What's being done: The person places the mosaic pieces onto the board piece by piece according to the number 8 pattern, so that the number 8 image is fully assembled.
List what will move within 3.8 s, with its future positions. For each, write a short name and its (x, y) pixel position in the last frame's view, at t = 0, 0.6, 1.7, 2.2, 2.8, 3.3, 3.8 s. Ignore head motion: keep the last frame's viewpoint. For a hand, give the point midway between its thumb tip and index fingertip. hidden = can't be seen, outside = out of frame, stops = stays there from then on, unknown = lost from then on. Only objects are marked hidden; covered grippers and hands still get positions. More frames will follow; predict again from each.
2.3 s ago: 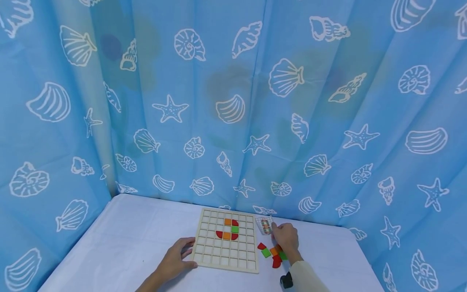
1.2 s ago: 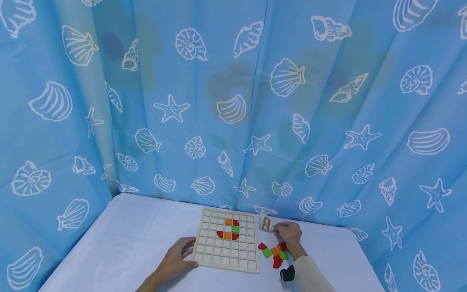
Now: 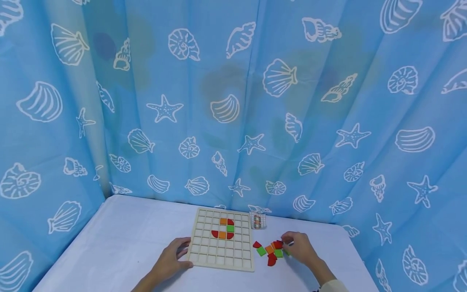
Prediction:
green square tile: (287, 251) (289, 248) (290, 247) (247, 230) (218, 225) stops
right hand: (283, 239) (284, 243) (288, 242) (248, 224) (218, 220) (218, 221) (230, 221)

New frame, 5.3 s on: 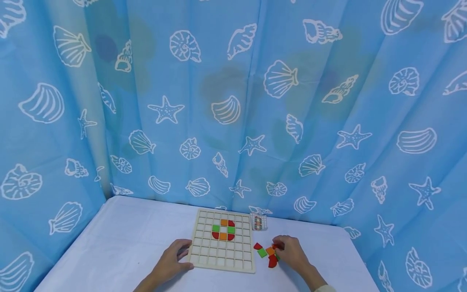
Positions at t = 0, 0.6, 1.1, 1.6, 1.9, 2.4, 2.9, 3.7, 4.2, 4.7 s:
red quarter-circle tile: (276, 246) (252, 234) (224, 223) (218, 218) stops
right hand: (274, 241) (252, 230) (227, 220) (219, 216) (217, 217) (218, 218) (229, 217) (279, 243) stops

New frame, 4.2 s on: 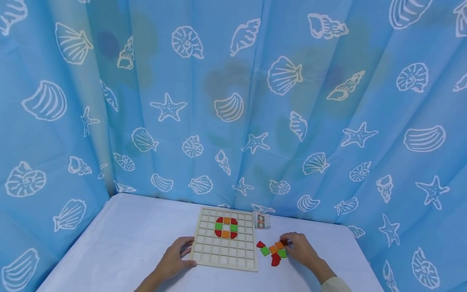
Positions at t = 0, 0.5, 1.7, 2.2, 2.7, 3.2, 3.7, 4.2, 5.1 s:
orange square tile: (279, 245) (279, 245) (264, 237) (230, 240) (225, 241) stops
right hand: (282, 240) (282, 240) (264, 234) (232, 236) (227, 237) (230, 236) (276, 234) (283, 239) (282, 238)

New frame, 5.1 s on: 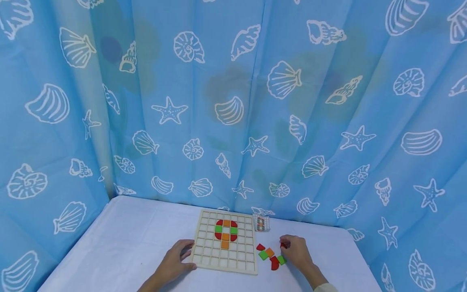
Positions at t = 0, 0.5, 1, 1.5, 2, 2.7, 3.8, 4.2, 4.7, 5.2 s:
red quarter-circle tile: (283, 245) (262, 238) (233, 244) stops
green square tile: (282, 260) (282, 260) (282, 260) (282, 260) (282, 260) (282, 260) (281, 260) (281, 260) (281, 254) (245, 252)
right hand: (282, 240) (260, 233) (231, 238) (232, 239) (233, 239) (233, 240) (276, 249) (280, 256) (279, 249) (246, 246)

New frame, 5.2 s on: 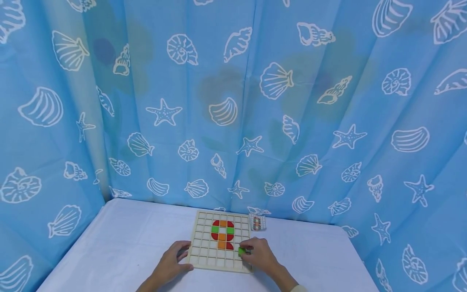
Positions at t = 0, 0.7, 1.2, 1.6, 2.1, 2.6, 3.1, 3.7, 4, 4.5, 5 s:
green square tile: (242, 251) (230, 254) stops
red quarter-circle tile: (257, 246) (257, 246) (257, 245) (257, 245) (256, 246) (256, 243) (234, 259) (230, 262) stops
right hand: (243, 245) (230, 249) (248, 239) (256, 240) (257, 242) (257, 239) (235, 252) (230, 257) (228, 255) (254, 244) (265, 244)

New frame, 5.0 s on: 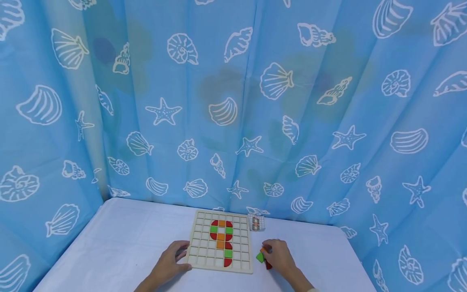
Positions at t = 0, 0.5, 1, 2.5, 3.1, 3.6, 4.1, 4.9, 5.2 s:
orange square tile: (263, 250) (263, 248) (227, 251) (219, 262) (219, 262) (219, 262) (219, 262) (219, 262) hidden
red quarter-circle tile: (270, 259) (270, 259) (270, 259) hidden (270, 258) (274, 256) (275, 254) (219, 253) (211, 257)
right hand: (264, 244) (261, 244) (228, 244) (238, 247) (268, 254) (272, 254) (272, 250) (219, 248) (211, 252)

